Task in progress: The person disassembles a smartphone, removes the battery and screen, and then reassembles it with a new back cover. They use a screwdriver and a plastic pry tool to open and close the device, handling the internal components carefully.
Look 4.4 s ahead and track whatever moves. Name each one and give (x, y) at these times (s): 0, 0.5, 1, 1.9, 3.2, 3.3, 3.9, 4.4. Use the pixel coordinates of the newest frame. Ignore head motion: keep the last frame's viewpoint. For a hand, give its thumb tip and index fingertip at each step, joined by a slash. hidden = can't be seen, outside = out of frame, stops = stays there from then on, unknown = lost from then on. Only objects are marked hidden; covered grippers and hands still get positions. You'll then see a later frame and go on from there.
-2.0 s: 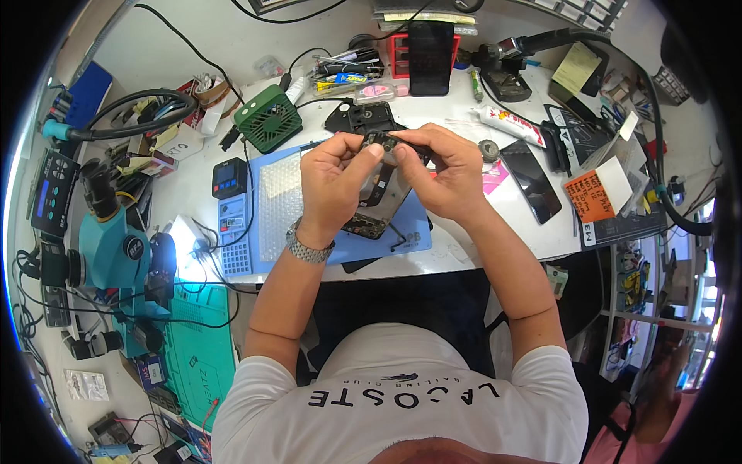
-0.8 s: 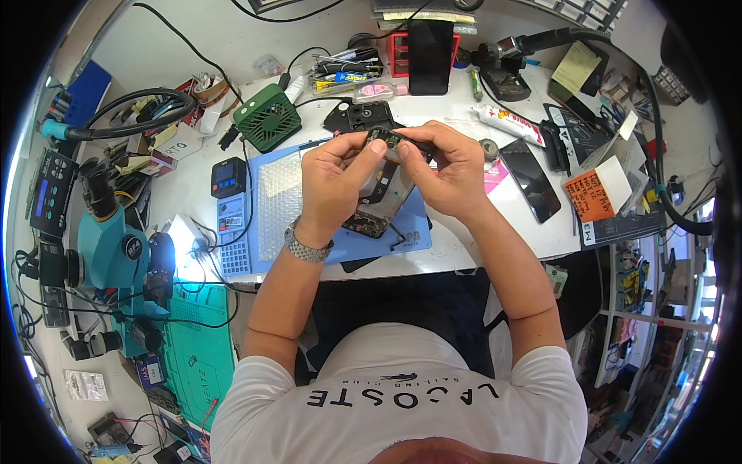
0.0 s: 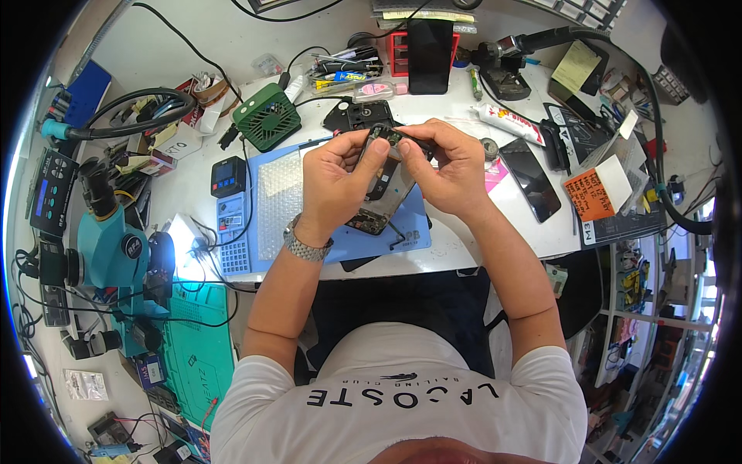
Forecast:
right hand: (404, 149)/(398, 132) (404, 151)/(398, 135) (405, 151)/(399, 136) (404, 151)/(398, 136) (406, 155)/(399, 139) (406, 154)/(399, 139) (401, 161)/(396, 145) (413, 134)/(409, 121)

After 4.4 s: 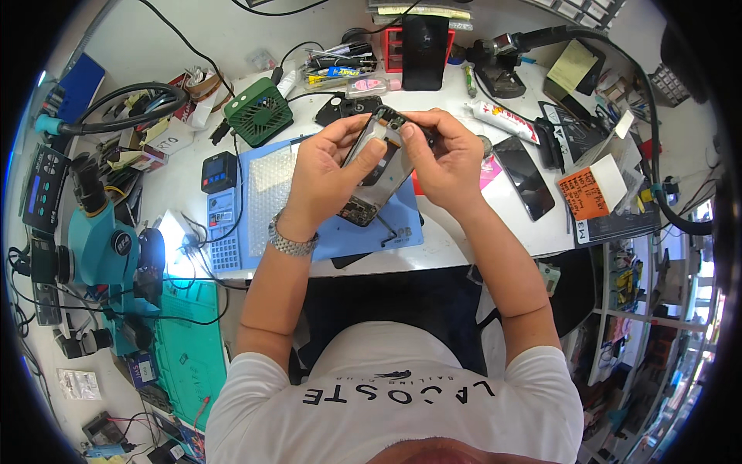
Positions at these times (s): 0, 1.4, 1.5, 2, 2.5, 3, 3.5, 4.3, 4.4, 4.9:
left hand: (376, 141)/(378, 125) (375, 146)/(379, 125) (374, 145)/(378, 125) (377, 151)/(385, 131) (357, 165)/(384, 137) (379, 158)/(387, 139) (381, 154)/(387, 138) (380, 148)/(383, 142) (377, 149)/(378, 146) (375, 145)/(376, 147)
right hand: (405, 129)/(401, 116) (419, 110)/(414, 103) (419, 111)/(414, 102) (412, 112)/(408, 100) (395, 133)/(391, 129) (396, 135)/(394, 130) (401, 139)/(393, 135) (398, 139)/(392, 134) (396, 141)/(389, 134) (391, 131)/(384, 114)

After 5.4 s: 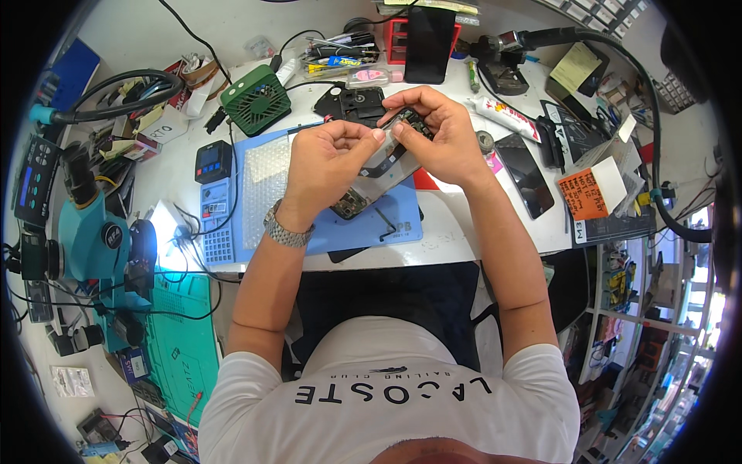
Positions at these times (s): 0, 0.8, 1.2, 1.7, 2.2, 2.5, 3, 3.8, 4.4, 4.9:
opened smartphone chassis with circuit board: (380, 167) (379, 171) (375, 168) (326, 91) (231, 92) (229, 94) (225, 96) (332, 109) (351, 115) (348, 120)
phone battery with white label: hidden hidden hidden hidden (309, 154) (315, 141) (324, 119) (414, 122) hidden hidden
left hand: (381, 138)/(376, 139) (381, 139)/(378, 139) (352, 119)/(370, 126) (279, 98)/(338, 63) (186, 113)/(236, 62) unknown
right hand: (394, 125)/(388, 109) (399, 119)/(391, 111) (403, 114)/(395, 104) (396, 101)/(387, 93) (336, 150)/(329, 139) (304, 179)/(311, 155) (334, 137)/(343, 112) (431, 115)/(435, 111) (375, 109)/(379, 102) (370, 112)/(391, 95)

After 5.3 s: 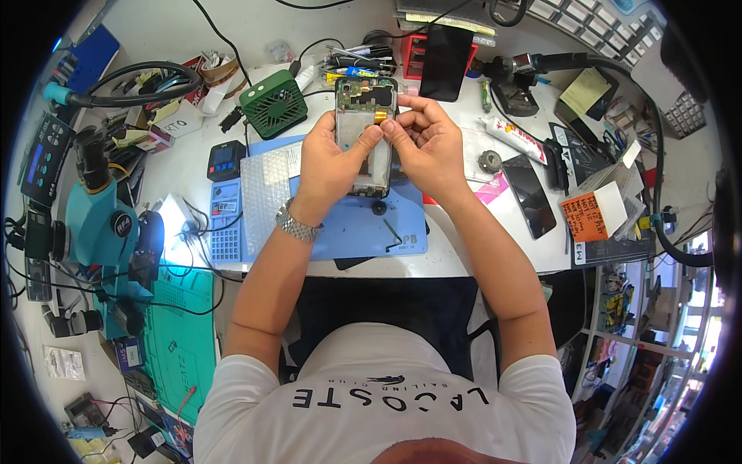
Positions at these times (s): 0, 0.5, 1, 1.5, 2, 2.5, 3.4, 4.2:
opened smartphone chassis with circuit board: (364, 135) (365, 141) (364, 143) (365, 143) (359, 144) (365, 132) (331, 109) (334, 112)
phone battery with white label: hidden hidden hidden hidden hidden (424, 149) (455, 101) (435, 107)
left hand: (378, 130)/(367, 119) (377, 131)/(368, 121) (378, 136)/(371, 123) (377, 135)/(374, 120) (370, 130)/(369, 117) (368, 127)/(366, 111) (333, 105)/(330, 89) (335, 106)/(331, 90)
right hand: (386, 127)/(395, 101) (388, 123)/(388, 121) (386, 127)/(388, 125) (385, 130)/(388, 126) (377, 138)/(380, 121) (405, 105)/(408, 93) (457, 103)/(464, 101) (451, 118)/(443, 102)

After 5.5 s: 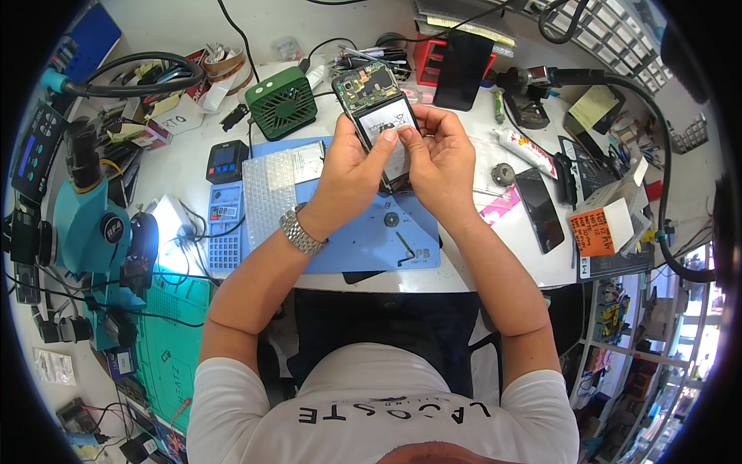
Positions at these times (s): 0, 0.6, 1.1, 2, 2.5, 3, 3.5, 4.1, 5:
opened smartphone chassis with circuit board: (381, 125) (378, 131) (386, 138) (383, 144) (375, 147) (376, 147) (374, 150) (408, 125) (333, 109)
phone battery with white label: (388, 136) (383, 144) (387, 154) (384, 160) (378, 167) (378, 169) (375, 173) (404, 138) (337, 116)
left hand: (391, 133)/(385, 108) (387, 135)/(381, 108) (391, 147)/(389, 114) (386, 134)/(390, 117) (376, 122)/(383, 118) (373, 128)/(376, 115) (372, 132)/(375, 119) (396, 140)/(401, 132) (335, 113)/(329, 94)
right hand: (402, 131)/(409, 112) (403, 134)/(412, 118) (404, 129)/(397, 124) (401, 129)/(398, 131) (390, 144)/(398, 138) (390, 147)/(402, 143) (389, 153)/(402, 146) (425, 113)/(421, 117) (420, 147)/(433, 157)

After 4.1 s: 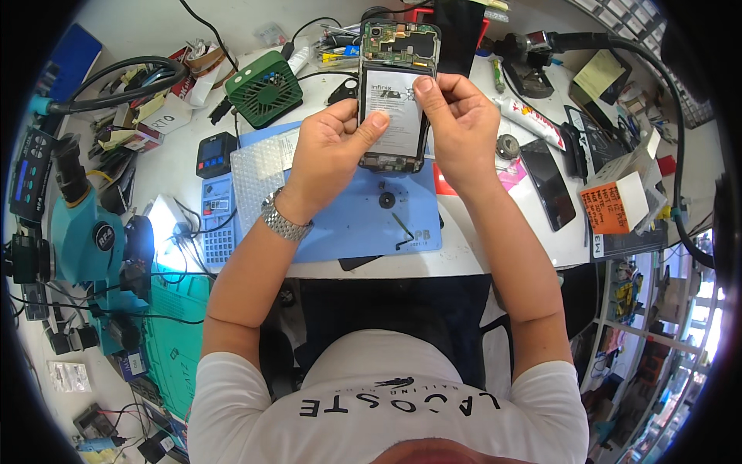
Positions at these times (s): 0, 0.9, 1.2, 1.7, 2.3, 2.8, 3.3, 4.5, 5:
opened smartphone chassis with circuit board: (395, 97) (316, 89) (308, 89) (311, 89) (335, 99) (362, 115) (367, 93) (379, 99) (380, 99)
phone battery with white label: (393, 113) (321, 96) (313, 96) (316, 98) (340, 107) (365, 121) (375, 104) (376, 145) (375, 147)
black phone midframe with blue rim: hidden (392, 128) (392, 128) (392, 129) (409, 78) (359, 95) (320, 120) (321, 139) (321, 139)
left hand: (383, 115)/(390, 107) (318, 93)/(311, 74) (308, 93)/(302, 75) (308, 95)/(300, 76) (324, 92)/(326, 79) (340, 91)/(350, 82) (354, 102)/(366, 106) (364, 113)/(376, 99) (364, 113)/(379, 101)
right hand: (413, 84)/(411, 88) (416, 122)/(430, 132) (401, 120)/(411, 128) (418, 127)/(429, 134) (437, 89)/(442, 95) (393, 106)/(402, 105) (354, 165)/(344, 144) (389, 116)/(374, 96) (389, 117)/(375, 97)

